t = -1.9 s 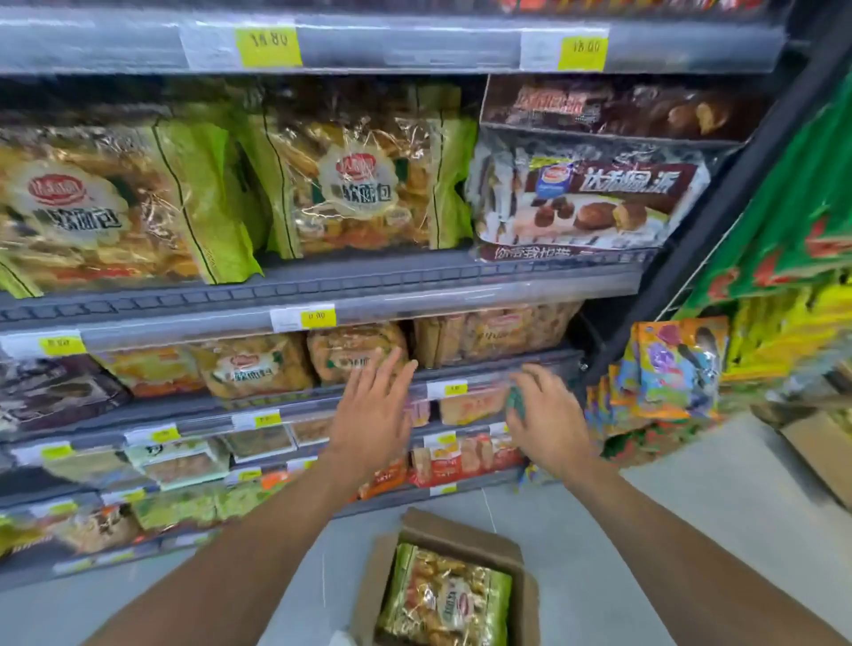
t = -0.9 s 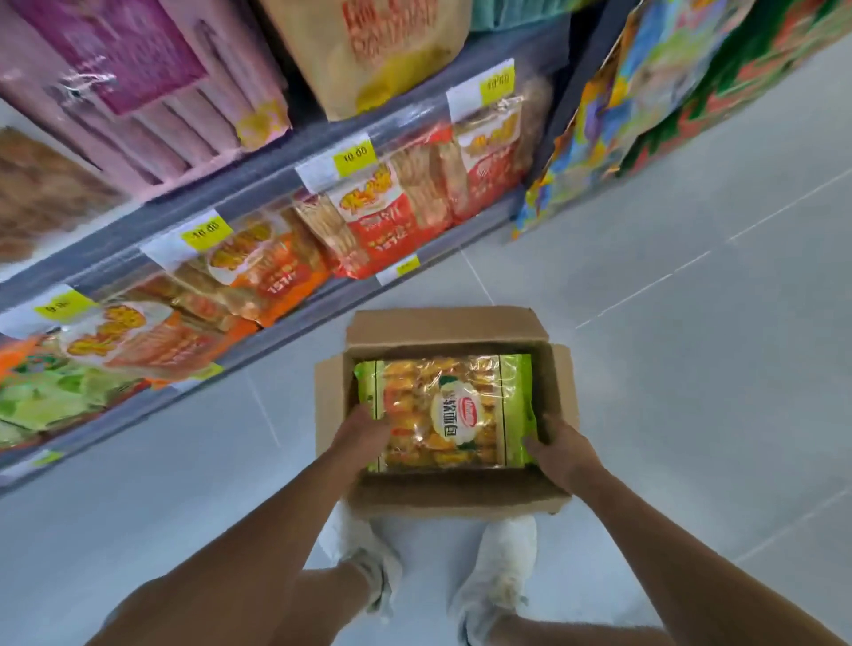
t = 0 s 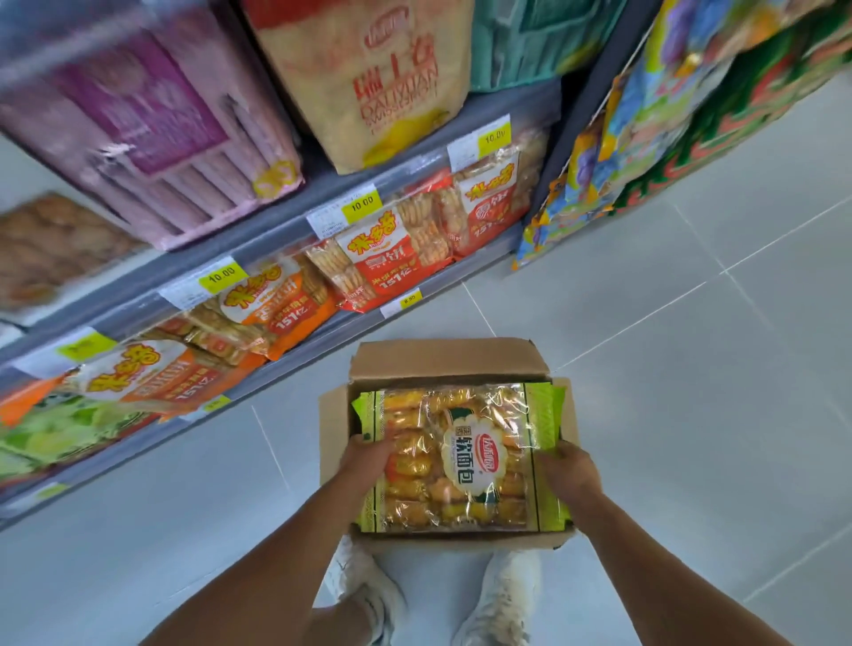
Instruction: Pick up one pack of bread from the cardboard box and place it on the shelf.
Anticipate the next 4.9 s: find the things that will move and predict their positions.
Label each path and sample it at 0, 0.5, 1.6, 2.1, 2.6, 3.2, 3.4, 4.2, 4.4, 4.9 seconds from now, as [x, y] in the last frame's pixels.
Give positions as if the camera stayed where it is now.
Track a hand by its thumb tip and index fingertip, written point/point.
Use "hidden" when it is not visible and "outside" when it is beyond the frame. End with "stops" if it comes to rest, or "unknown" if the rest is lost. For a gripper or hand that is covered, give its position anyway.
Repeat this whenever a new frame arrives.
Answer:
green-edged soft bread pack: [459, 457] [517, 405] hidden hidden hidden hidden hidden hidden hidden hidden
left hand: [402, 444]/[372, 440] [308, 384]/[242, 331] unknown
right hand: [541, 455]/[540, 453] [809, 331]/[800, 354] unknown

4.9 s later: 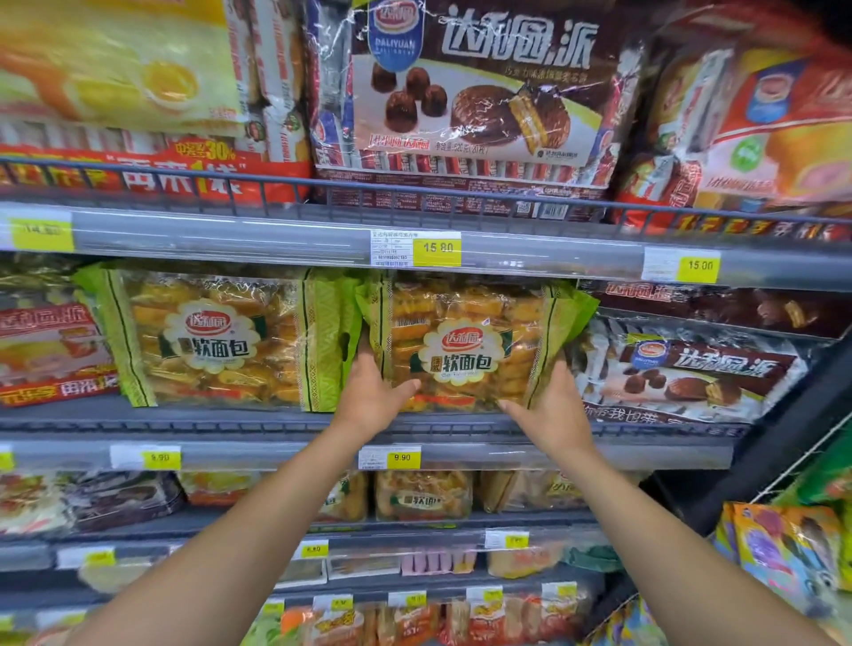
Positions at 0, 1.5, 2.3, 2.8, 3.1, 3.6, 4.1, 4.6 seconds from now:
green-edged soft bread pack: [466, 345] hidden hidden hidden hidden [468, 286] stops
left hand: [421, 380]/[378, 358] outside outside outside outside outside [543, 618]/[525, 558] outside/[570, 626]
right hand: [498, 400]/[552, 362] outside outside outside outside outside outside outside

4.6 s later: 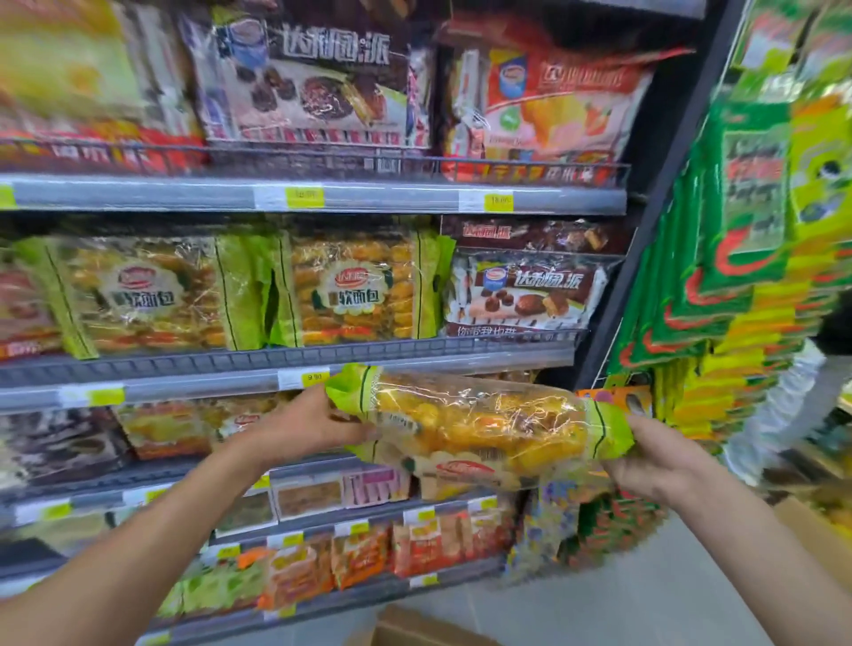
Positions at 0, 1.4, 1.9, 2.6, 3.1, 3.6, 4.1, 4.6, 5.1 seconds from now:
green-edged soft bread pack: [477, 426] [375, 401] [362, 303] [364, 288] [361, 294] [356, 292] [361, 289] [364, 298] [362, 297]
left hand: [384, 436]/[388, 411] [294, 386]/[279, 371] [287, 300]/[249, 276] [296, 294]/[268, 288] [297, 303]/[261, 313] [318, 343]/[320, 311] [318, 333]/[324, 298] [311, 331]/[315, 303] [317, 334]/[316, 294]
right hand: [593, 430]/[557, 412] [438, 386]/[444, 385] [418, 304]/[431, 296] [408, 290]/[427, 287] [411, 299]/[436, 305] [394, 343]/[391, 306] [397, 333]/[395, 304] [397, 334]/[407, 312] [388, 326]/[403, 287]

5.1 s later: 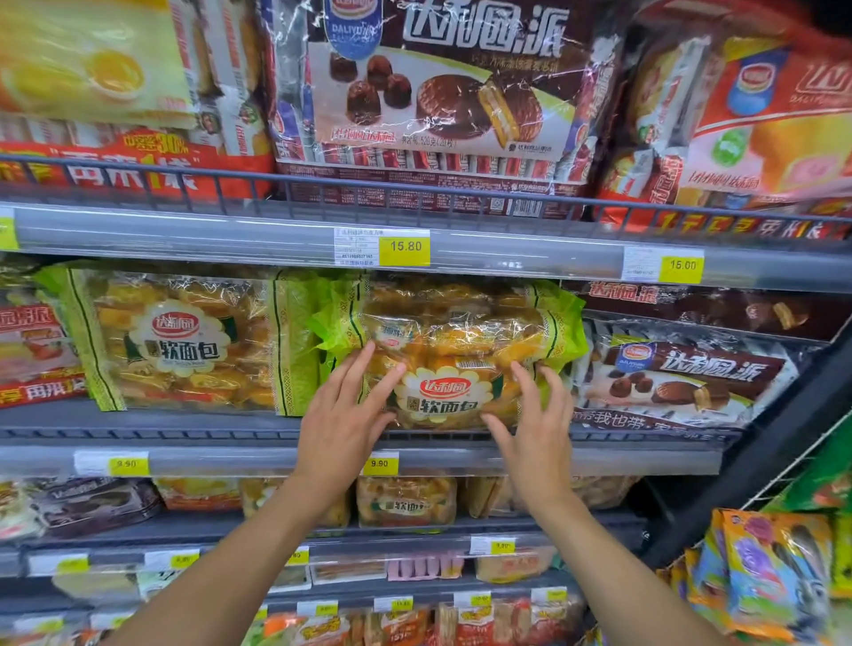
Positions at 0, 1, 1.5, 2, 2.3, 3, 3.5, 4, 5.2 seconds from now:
left hand: [390, 415]/[395, 365] [407, 412]/[387, 343] [418, 416]/[400, 346] [408, 425]/[400, 360] [415, 402]/[409, 332] [411, 415]/[404, 342] [352, 396]/[373, 369] [255, 515]/[270, 454] [165, 376]/[149, 303]
right hand: [485, 416]/[513, 366] [484, 391]/[542, 338] [486, 386]/[541, 336] [491, 419]/[539, 355] [482, 405]/[515, 340] [479, 415]/[518, 348] [483, 430]/[528, 362] [429, 514]/[468, 432] [230, 387]/[229, 307]

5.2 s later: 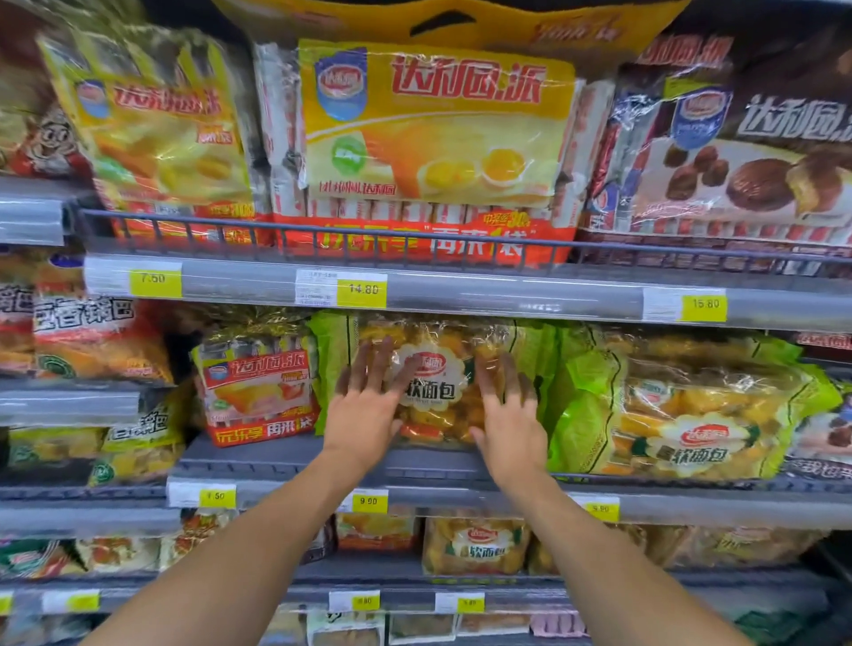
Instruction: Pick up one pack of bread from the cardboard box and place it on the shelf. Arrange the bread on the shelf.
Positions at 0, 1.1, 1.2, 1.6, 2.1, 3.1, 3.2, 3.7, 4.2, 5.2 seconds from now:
green-edged soft bread pack: [690, 416] [690, 416] [689, 421] [670, 415] [665, 414] [652, 410] [651, 412] [657, 400] stops
left hand: [404, 417]/[412, 350] [586, 400]/[545, 382] [612, 375]/[567, 384] [581, 365]/[575, 356] [579, 353]/[568, 346] [655, 457]/[657, 371] [659, 458]/[659, 376] [636, 523]/[634, 466] [540, 613]/[533, 557] [457, 547]/[461, 495]
right hand: [465, 428]/[483, 354] [689, 489]/[689, 460] [757, 475]/[784, 439] [745, 458]/[799, 407] [744, 460]/[800, 403] [717, 463]/[747, 391] [719, 469]/[748, 393] [722, 511]/[747, 440] [666, 602]/[667, 545] [504, 586]/[484, 550]

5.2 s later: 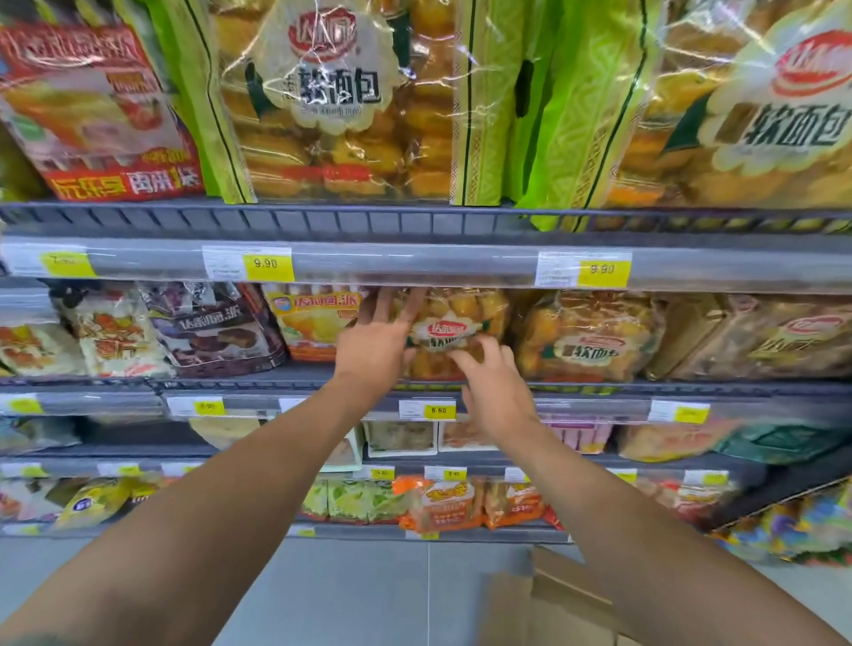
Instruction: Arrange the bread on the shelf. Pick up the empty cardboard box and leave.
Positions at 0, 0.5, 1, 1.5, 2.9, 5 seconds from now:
left hand: [417, 348]/[418, 283] [409, 348]/[413, 296] [421, 362]/[416, 294] [560, 333]/[526, 349] [572, 323]/[526, 345] unknown
right hand: [475, 390]/[453, 353] [465, 373]/[453, 338] [458, 394]/[460, 348] [606, 363]/[642, 380] [634, 334]/[651, 346] unknown

